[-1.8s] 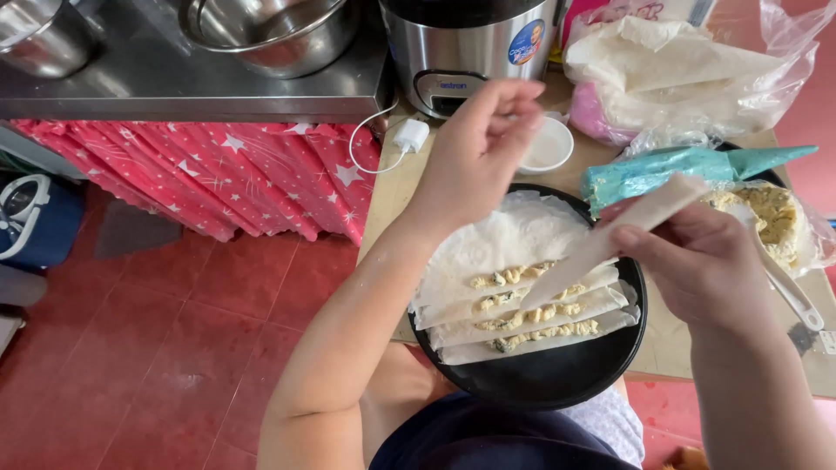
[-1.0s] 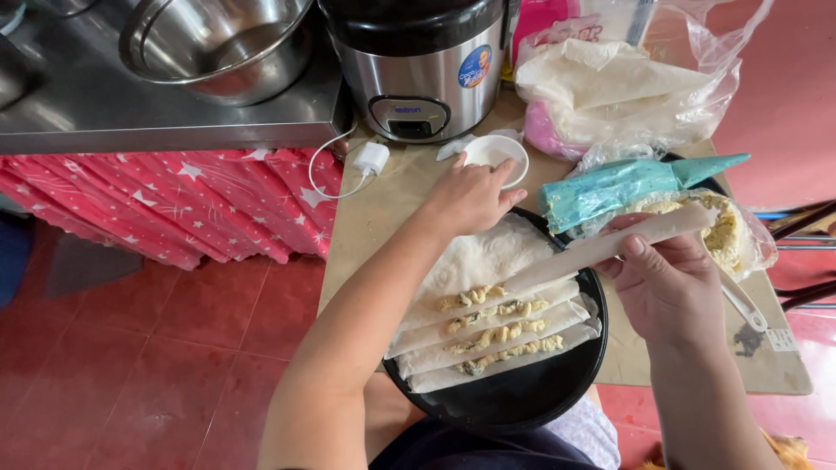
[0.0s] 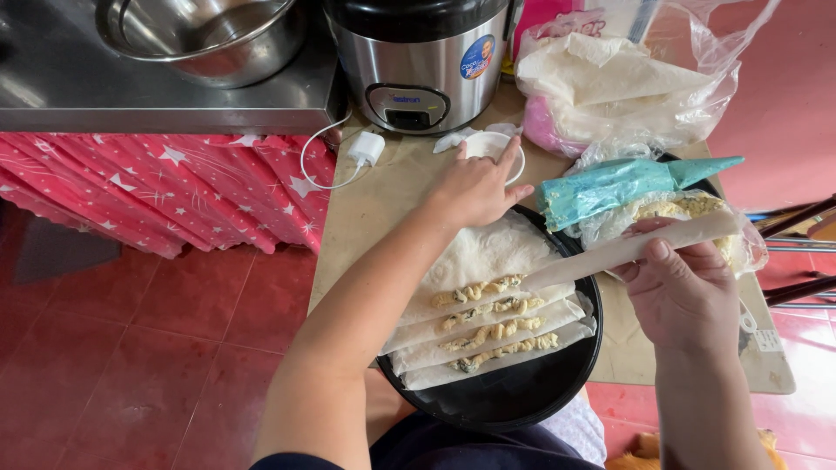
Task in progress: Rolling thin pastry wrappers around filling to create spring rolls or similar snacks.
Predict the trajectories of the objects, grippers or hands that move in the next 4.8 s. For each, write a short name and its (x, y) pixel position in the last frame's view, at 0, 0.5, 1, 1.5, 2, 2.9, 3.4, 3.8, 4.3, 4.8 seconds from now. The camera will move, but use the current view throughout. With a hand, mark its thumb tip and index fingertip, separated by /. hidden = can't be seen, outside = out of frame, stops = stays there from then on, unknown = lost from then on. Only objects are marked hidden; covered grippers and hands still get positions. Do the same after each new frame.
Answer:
rolled spring roll: (630, 249) (626, 246) (633, 246) (653, 263) (654, 282) (609, 282) (445, 235) (257, 87) (120, 108) outside
left hand: (533, 187)/(519, 135) (529, 197)/(526, 148) (572, 267)/(578, 175) (579, 307)/(595, 227) (560, 344)/(564, 255) (540, 325)/(545, 267) (383, 296)/(359, 270) (197, 125)/(147, 98) outside outside
right hand: (657, 246)/(654, 228) (650, 246)/(651, 229) (650, 251)/(642, 229) (654, 271)/(658, 248) (662, 290)/(671, 262) (598, 275)/(595, 256) (459, 252)/(439, 202) (293, 95)/(305, 71) (161, 157)/(192, 154) (40, 312)/(47, 268)

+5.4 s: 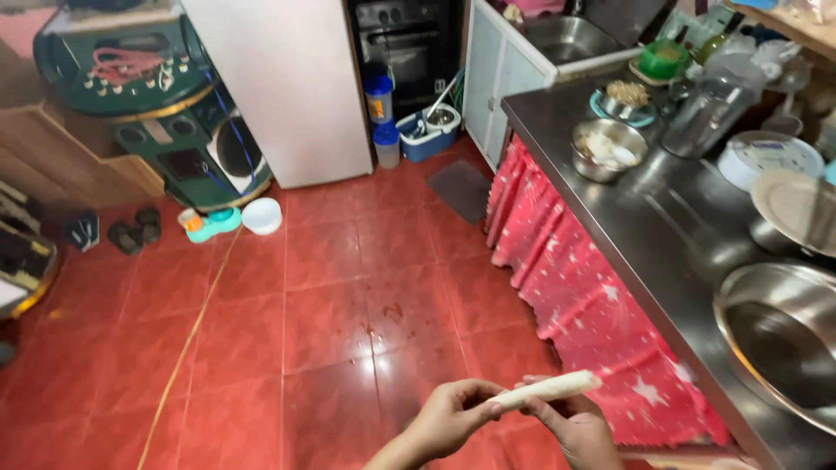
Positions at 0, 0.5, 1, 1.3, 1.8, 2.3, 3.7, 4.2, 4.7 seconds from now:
rolled spring roll: (543, 390) (469, 235) (485, 131) (484, 79) (518, 43) (548, 20) outside (522, 8) (456, 74)
left hand: (502, 405)/(508, 398) (416, 232)/(409, 222) (457, 128)/(461, 126) (421, 61)/(417, 52) outside outside unknown
right hand: (527, 401)/(524, 383) (471, 251)/(470, 242) (479, 142)/(476, 138) (482, 77)/(480, 79) (514, 40)/(514, 47) (541, 17)/(544, 21) outside (520, 4)/(526, 11) (458, 68)/(462, 78)

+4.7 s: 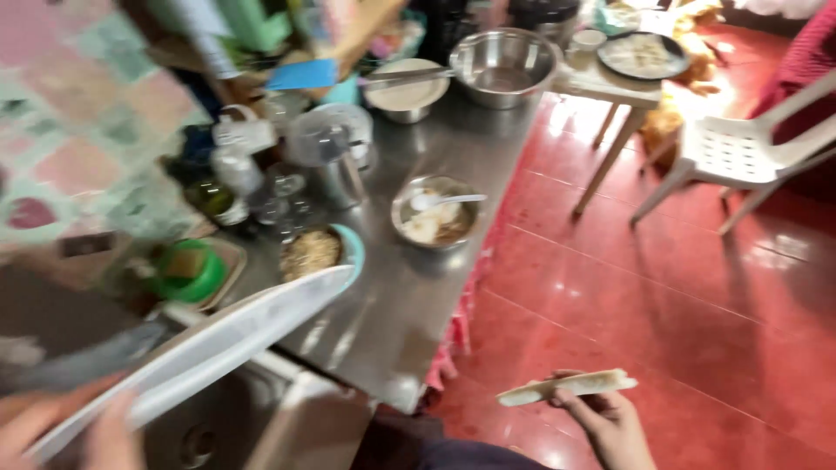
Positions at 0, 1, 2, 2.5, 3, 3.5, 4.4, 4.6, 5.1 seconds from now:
rolled spring roll: (566, 388) (736, 176) outside (517, 30) (525, 33) (542, 86) (512, 66) (510, 86) (524, 68)
white dinner plate: hidden (528, 157) (476, 113) (480, 120) (500, 113) (523, 143) (522, 194) (520, 185) (508, 109)
large steel mixing bowl: (506, 65) (506, 65) (506, 65) (506, 65) (506, 65) (506, 65) (489, 114) (480, 128) (473, 130)
right hand: (556, 397)/(551, 383) (731, 175)/(730, 164) (581, 1)/(582, 4) (517, 23)/(517, 29) (525, 28)/(521, 35) (540, 78)/(537, 90) (513, 63)/(515, 68) (511, 80)/(512, 85) (528, 64)/(530, 69)

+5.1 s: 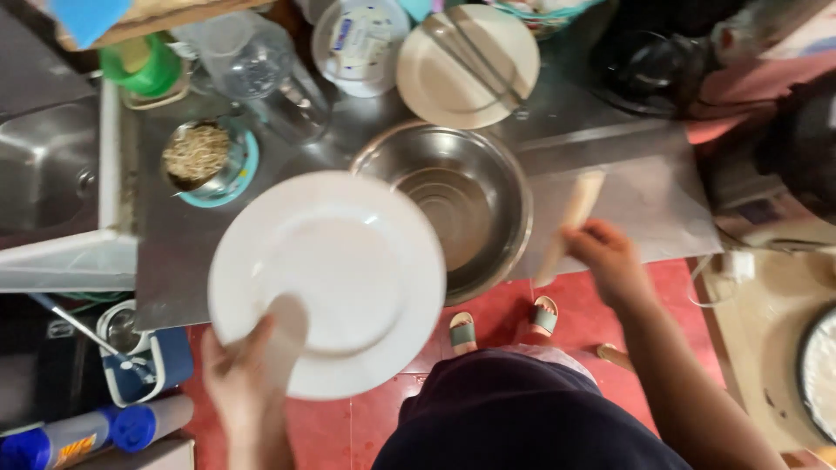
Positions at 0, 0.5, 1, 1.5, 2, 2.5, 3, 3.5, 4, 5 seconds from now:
rolled spring roll: (568, 228) (757, 208) (634, 207) (635, 201) (631, 196) (633, 193) (618, 202) stops
white dinner plate: (328, 283) (632, 223) (616, 207) (602, 205) stops
left hand: (276, 314)/(248, 301) (576, 232)/(551, 231) (582, 223)/(564, 229) (560, 227)/(537, 239) (568, 239)/(544, 212) (583, 251)/(570, 220) (692, 271)/(704, 249) outside outside/(835, 430) outside
right hand: (569, 233)/(567, 240) (758, 213)/(761, 215) (643, 204)/(647, 200) (640, 199)/(644, 192) (639, 205)/(647, 192) (639, 206)/(653, 188) (765, 380)/(766, 365) outside outside outside

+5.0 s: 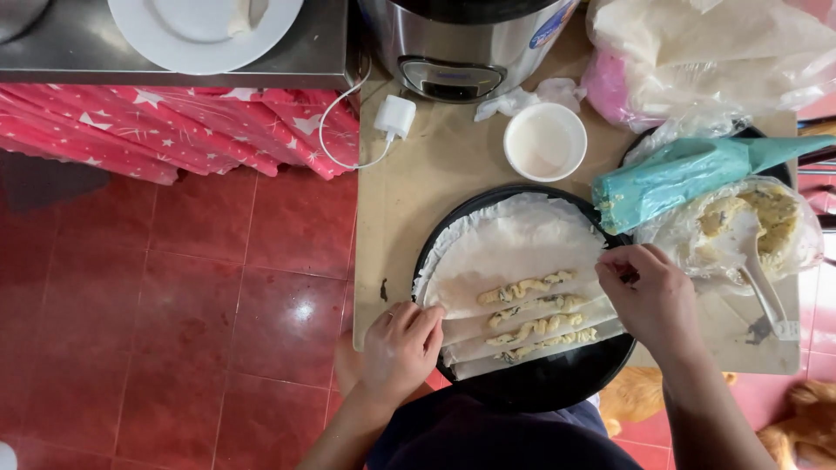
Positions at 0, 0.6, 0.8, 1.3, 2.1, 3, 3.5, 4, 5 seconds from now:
thin pastry wrapper with filling: (525, 283) (523, 286) (525, 289) (530, 291) (520, 289) (523, 284) (521, 277) (518, 274) (513, 266)
left hand: (430, 310)/(436, 318) (452, 310)/(451, 309) (457, 314)/(448, 294) (476, 314)/(480, 296) (478, 316)/(475, 305) (471, 317)/(483, 297) (465, 305)/(482, 283) (484, 310)/(485, 284) (471, 294)/(499, 272)
right hand: (605, 265)/(603, 260) (597, 277)/(614, 256) (597, 281)/(614, 255) (591, 283)/(607, 262) (576, 294)/(576, 277) (579, 297)/(566, 283) (574, 300)/(559, 274) (565, 279)/(551, 264) (560, 256)/(538, 253)

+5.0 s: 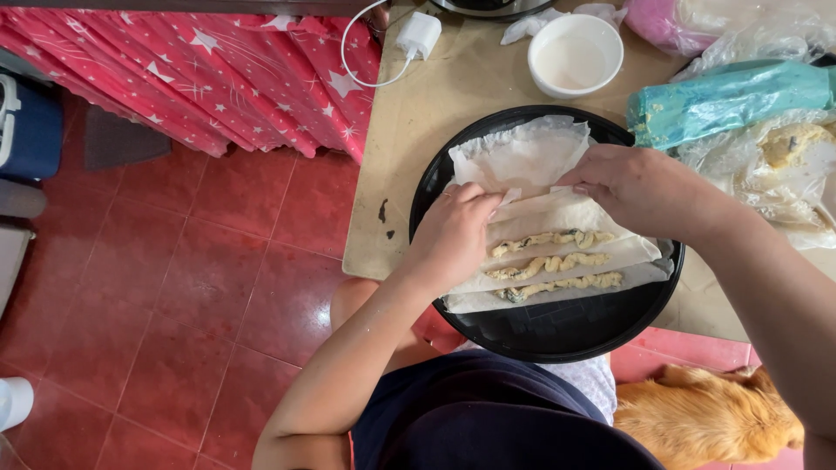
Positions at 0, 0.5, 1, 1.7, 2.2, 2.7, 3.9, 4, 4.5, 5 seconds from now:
left hand: (477, 217)/(512, 192) (485, 201)/(498, 191) (486, 207)/(461, 188) (480, 202)/(482, 201) (460, 208)/(474, 210) (478, 223)/(466, 224) (469, 219)/(494, 202) (466, 217)/(481, 211) (459, 204)/(488, 201) (470, 193)/(472, 202)
right hand: (586, 181)/(560, 183) (578, 180)/(558, 173) (576, 191)/(598, 171) (580, 185)/(571, 185) (592, 182)/(572, 188) (582, 203)/(567, 192) (619, 191)/(549, 184) (619, 185)/(551, 183) (591, 175)/(574, 182) (592, 166)/(576, 175)

